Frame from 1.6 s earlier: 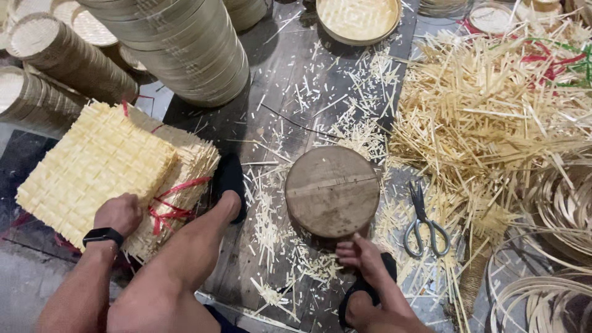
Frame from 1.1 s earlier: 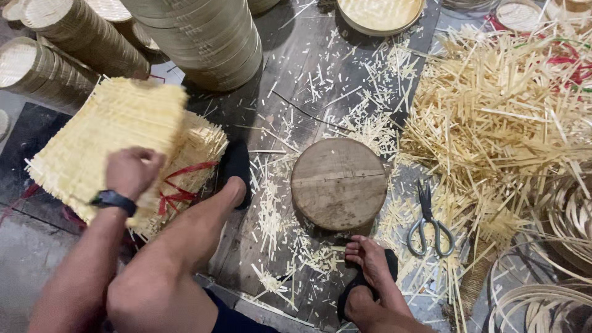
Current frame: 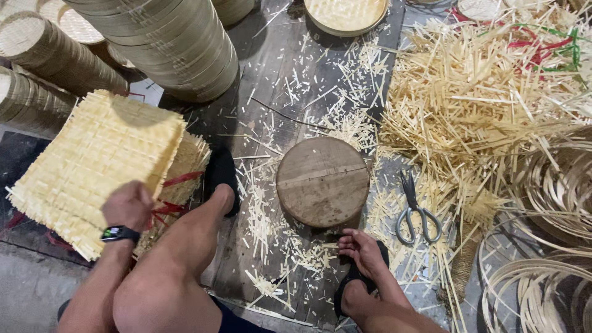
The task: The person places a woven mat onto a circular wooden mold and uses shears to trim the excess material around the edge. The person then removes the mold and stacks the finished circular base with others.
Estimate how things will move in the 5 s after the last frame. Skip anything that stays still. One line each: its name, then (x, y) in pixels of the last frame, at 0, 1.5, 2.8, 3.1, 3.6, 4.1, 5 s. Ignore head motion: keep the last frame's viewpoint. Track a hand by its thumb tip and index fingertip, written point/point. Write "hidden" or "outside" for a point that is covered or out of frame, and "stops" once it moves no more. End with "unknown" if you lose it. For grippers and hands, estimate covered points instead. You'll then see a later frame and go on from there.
woven bamboo mat: (100, 168) (329, 194) (320, 196) (321, 190) stops
bamboo hoop: hidden hidden hidden hidden outside (421, 147) (361, 144)
left hand: (183, 155)/(161, 132) (280, 197)/(273, 194) (282, 195)/(268, 185) (282, 191)/(266, 182) (285, 189)/(263, 177) (313, 146)/(338, 146) (276, 163)/(294, 165)
right hand: (356, 231)/(345, 231) (332, 216)/(340, 196) outside outside outside (501, 232)/(489, 223) (453, 155)/(435, 177)

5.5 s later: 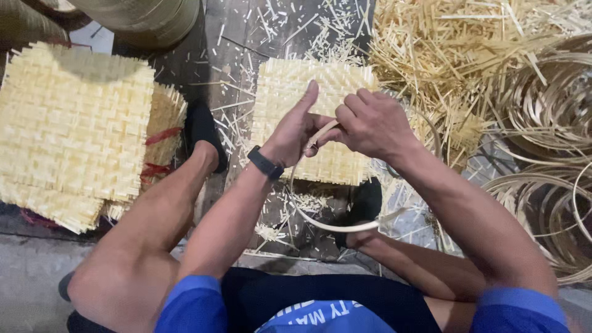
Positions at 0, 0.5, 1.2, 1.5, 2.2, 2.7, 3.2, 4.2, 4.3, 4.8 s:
bamboo hoop: (364, 166) (371, 187) (352, 115) (342, 127) (312, 117) (313, 123) stops
left hand: (311, 85)/(328, 136) (311, 94)/(315, 139) (284, 96)/(288, 116) (272, 83)/(279, 102) (254, 107)/(252, 107) (261, 121)/(257, 118) (262, 124)/(256, 123) (311, 79)/(310, 72) (313, 76)/(312, 72) (312, 72)/(309, 78)
right hand: (323, 136)/(350, 119) (326, 135)/(346, 125) (425, 84)/(411, 95) (423, 104)/(405, 117) (367, 120)/(371, 116) (362, 125)/(365, 122) (363, 126)/(365, 124) (289, 174)/(295, 143) (289, 173)/(295, 144) (330, 79)/(331, 78)

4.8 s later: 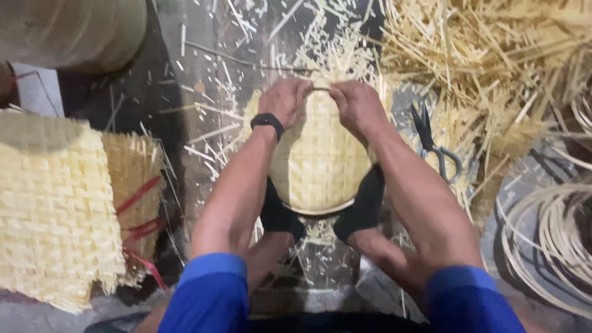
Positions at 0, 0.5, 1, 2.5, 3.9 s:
woven bamboo mat: (319, 150) (316, 144) (315, 149) (321, 139) (311, 121)
bamboo hoop: (319, 151) (318, 143) (315, 150) (321, 147) (312, 126)
left hand: (308, 84)/(306, 87) (313, 76)/(298, 89) (306, 78)/(290, 86) (254, 102)/(253, 116) (224, 120)/(232, 115)
right hand: (333, 93)/(336, 87) (361, 92)/(363, 103) (353, 89)/(355, 93) (285, 205)/(283, 180) (411, 125)/(387, 111)

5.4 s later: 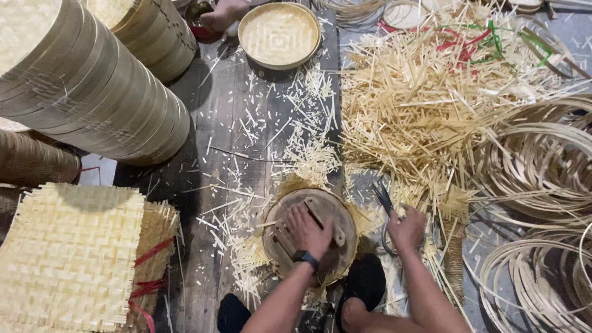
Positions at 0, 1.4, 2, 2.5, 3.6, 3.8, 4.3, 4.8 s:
woven bamboo mat: (310, 236) (313, 221) (312, 223) (310, 220) (309, 224) (312, 225) (312, 225) (309, 228)
round wooden mold: (310, 236) (313, 222) (313, 223) (311, 222) (311, 226) stops
bamboo hoop: (310, 236) (313, 222) (313, 223) (311, 222) (311, 226) stops
metal shears: (390, 215) (363, 213) (370, 213) (382, 218) (358, 210) (369, 213) (374, 210) (376, 210)
left hand: (327, 220)/(296, 205) (340, 235)/(330, 200) (330, 252)/(340, 217) (331, 251)/(324, 226) (337, 249)/(323, 218) (334, 257)/(326, 223) (323, 269)/(328, 231) (328, 239)/(310, 211)
right hand: (388, 216)/(398, 211) (368, 224)/(382, 216) (372, 225)/(388, 223) (383, 226)/(393, 221) (366, 219)/(375, 212) (379, 224)/(386, 223) (374, 221)/(387, 216) (379, 222)/(392, 220)

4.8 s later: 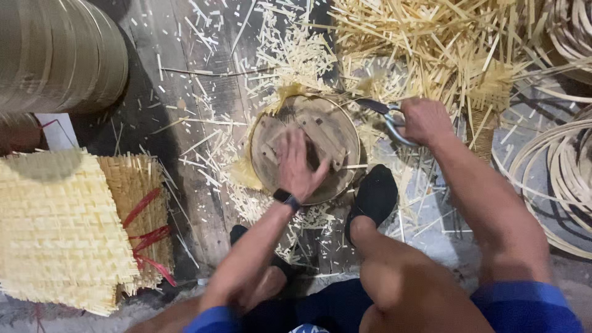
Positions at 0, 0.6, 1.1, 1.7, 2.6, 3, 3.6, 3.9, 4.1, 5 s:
metal shears: (387, 111) (380, 116) (360, 117) (345, 116) (354, 119) (354, 116) (358, 114) (431, 70) (420, 99) (422, 106)
left hand: (327, 157)/(302, 128) (335, 169)/(312, 125) (326, 184)/(321, 135) (335, 151)/(295, 138) (333, 185)/(313, 145) (325, 193)/(318, 151) (316, 201)/(324, 157) (318, 200)/(326, 158) (307, 129)/(306, 121) (273, 125)/(265, 124)
right hand: (390, 124)/(407, 118) (376, 126)/(390, 112) (366, 123)/(377, 115) (367, 129)/(371, 118) (368, 125)/(377, 117) (363, 124)/(380, 120) (377, 115)/(383, 117) (415, 93)/(432, 84) (408, 135)/(431, 117) (353, 157)/(361, 154)

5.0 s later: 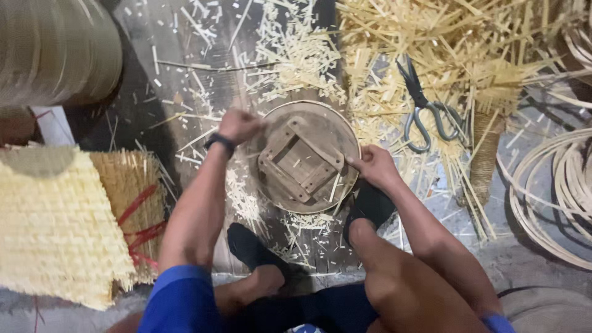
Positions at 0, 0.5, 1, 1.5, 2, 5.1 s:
woven bamboo mat: (305, 157) (302, 156) (304, 146) (297, 139) (270, 126) hidden
round wooden mold: (304, 157) (302, 156) (306, 146) (301, 138) (300, 121) (291, 122)
bamboo hoop: (305, 157) (302, 156) (304, 146) (297, 139) (276, 127) hidden
left hand: (269, 125)/(262, 124) (253, 145)/(247, 149) (273, 179)/(276, 189) (298, 190)/(298, 194) (272, 178)/(254, 171) unknown
right hand: (350, 159)/(358, 155) (351, 161)/(358, 157) (357, 154)/(362, 148) (353, 156)/(359, 157) (289, 160)/(303, 132) (349, 164)/(348, 164)

